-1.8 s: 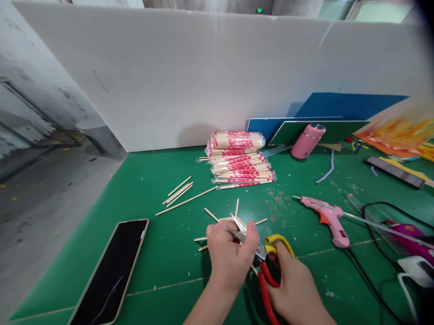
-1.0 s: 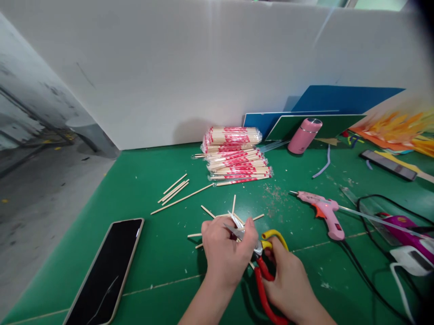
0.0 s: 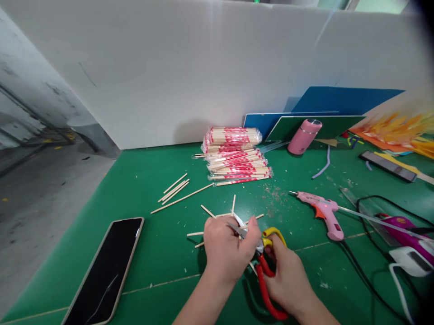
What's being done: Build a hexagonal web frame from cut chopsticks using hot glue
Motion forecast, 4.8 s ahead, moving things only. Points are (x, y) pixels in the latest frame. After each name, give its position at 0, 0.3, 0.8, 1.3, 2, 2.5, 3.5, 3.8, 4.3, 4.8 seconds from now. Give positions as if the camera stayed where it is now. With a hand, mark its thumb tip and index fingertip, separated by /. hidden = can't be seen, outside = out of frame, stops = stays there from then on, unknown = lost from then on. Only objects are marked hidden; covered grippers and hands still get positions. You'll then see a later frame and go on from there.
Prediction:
red and yellow handled scissors: (262, 252) (263, 247) (280, 238) (290, 223) (286, 220) stops
long wooden chopstick: (197, 234) (198, 231) (180, 228) (187, 240) (178, 256) (165, 266) (168, 269) stops
short cut chopstick piece: hidden hidden (219, 204) (236, 256) (250, 243) (234, 248) (234, 245) stops
left hand: (251, 219)/(241, 247) (246, 219)/(244, 243) (224, 207)/(218, 229) (233, 256)/(226, 268) (228, 264)/(224, 269) (209, 263)/(211, 257) (233, 266)/(235, 254) (231, 267)/(235, 253) (230, 264)/(234, 253) (232, 256)/(235, 250)
right hand: (262, 261)/(263, 252) (264, 254)/(262, 248) (278, 246)/(281, 240) (294, 233)/(296, 219) (257, 243)/(254, 246) (242, 250)/(237, 251) (241, 245)/(239, 243) (240, 247)/(239, 245) (238, 246)/(240, 246) (247, 246)/(242, 242)

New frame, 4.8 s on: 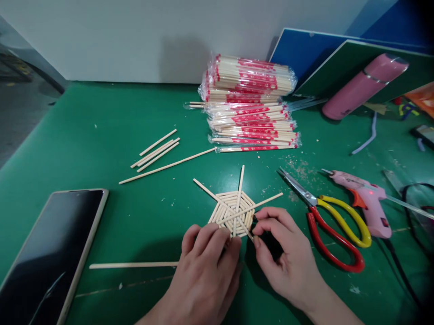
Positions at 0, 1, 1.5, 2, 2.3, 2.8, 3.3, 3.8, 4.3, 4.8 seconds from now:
pink hot glue gun: (363, 194) (364, 192) (412, 183) (336, 242) (315, 252) (308, 254) (307, 253) (308, 252) stops
left hand: (239, 257)/(244, 246) (240, 264)/(246, 250) (239, 271)/(245, 255) (240, 275)/(245, 258) (241, 271)/(243, 255) (235, 272)/(244, 256) stops
right hand: (261, 242)/(256, 237) (371, 211)/(384, 202) (399, 215)/(388, 200) (345, 287)/(333, 285) (322, 298)/(306, 274) (314, 300)/(296, 272) (312, 299)/(295, 272) (312, 299)/(295, 271) (313, 301)/(295, 267) (315, 301)/(299, 270)

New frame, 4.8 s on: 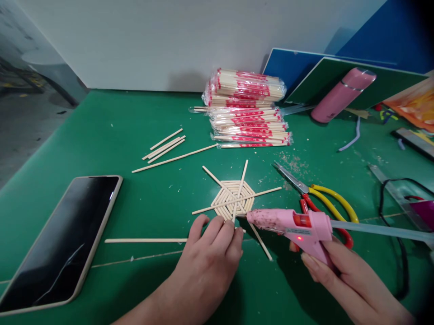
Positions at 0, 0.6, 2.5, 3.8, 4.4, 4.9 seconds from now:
pink hot glue gun: (302, 228) (305, 230) (309, 242) hidden (352, 175) (346, 180)
left hand: (235, 248)/(242, 234) (235, 247)/(242, 234) (234, 247)/(242, 235) (239, 244)/(242, 234) (235, 232)/(240, 233) (238, 233)/(235, 230)
right hand: (307, 270)/(291, 243) (309, 269)/(296, 247) (313, 279)/(308, 248) unknown

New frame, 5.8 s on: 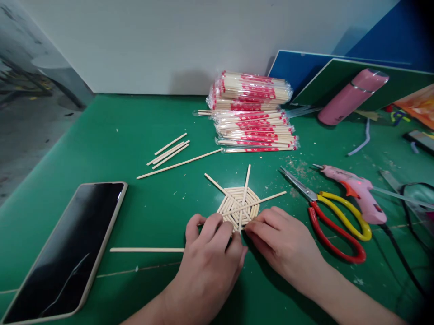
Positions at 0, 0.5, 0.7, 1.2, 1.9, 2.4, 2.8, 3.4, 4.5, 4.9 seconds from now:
short cut chopstick piece: (243, 229) (244, 227) (245, 226) (246, 226) (246, 225) (250, 226) (252, 226) stops
left hand: (243, 244)/(242, 244) (244, 243)/(243, 242) (245, 242)/(244, 241) (245, 242)/(247, 236) (243, 240)/(247, 236) (240, 230)/(240, 219) (246, 225)/(253, 214) (246, 224)/(252, 214) (244, 228)/(255, 220) (245, 232)/(255, 224)
right hand: (252, 233)/(245, 234) (254, 226)/(254, 232) (254, 226)/(255, 228) (259, 229)/(257, 225) (258, 229)/(255, 223) (257, 232)/(256, 224) (263, 234)/(260, 222) (263, 229)/(261, 226) (257, 228)/(255, 225) (257, 227)/(255, 225)

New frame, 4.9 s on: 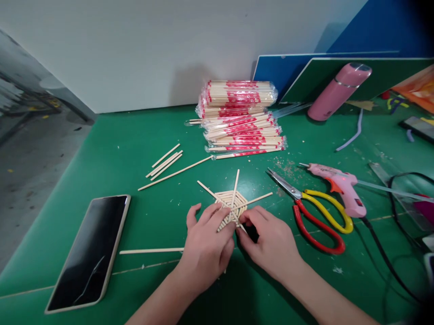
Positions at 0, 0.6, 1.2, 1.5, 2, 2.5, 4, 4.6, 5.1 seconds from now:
pink hot glue gun: (340, 182) (340, 182) (340, 182) (340, 182) (340, 182) (340, 182) (340, 182) (340, 182) (349, 170)
left hand: (230, 233)/(241, 225) (232, 232)/(241, 225) (228, 220)/(237, 216) (228, 232)/(238, 227) (228, 232)/(235, 226) (227, 231)/(234, 227) (171, 319)/(183, 301) (212, 280)/(227, 273) (211, 236)/(221, 234)
right hand: (243, 228)/(241, 226) (242, 227)/(242, 226) (243, 228)/(242, 225) (243, 228)/(243, 226) (243, 228)/(243, 226) (243, 227)/(243, 226) (316, 216)/(315, 202) (317, 217)/(315, 206) (349, 183)/(355, 177)

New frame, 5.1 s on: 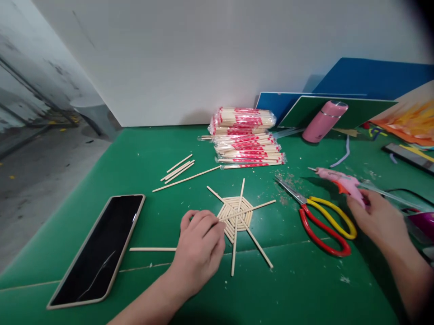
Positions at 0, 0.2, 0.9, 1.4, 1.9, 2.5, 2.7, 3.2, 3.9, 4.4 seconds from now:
left hand: (222, 232)/(231, 230) (225, 234)/(234, 231) (226, 237)/(241, 223) (231, 233)/(245, 221) (230, 232)/(241, 223) (229, 234)/(242, 223) (228, 238)/(242, 228) (229, 232)/(242, 228) (230, 232)/(243, 227) (205, 216)/(208, 212)
right hand: (345, 194)/(351, 190) (343, 189)/(353, 186) (248, 233)/(247, 225) (247, 230)/(248, 224) (247, 231)/(246, 226) (247, 230)/(244, 225) (248, 230)/(245, 220) stops

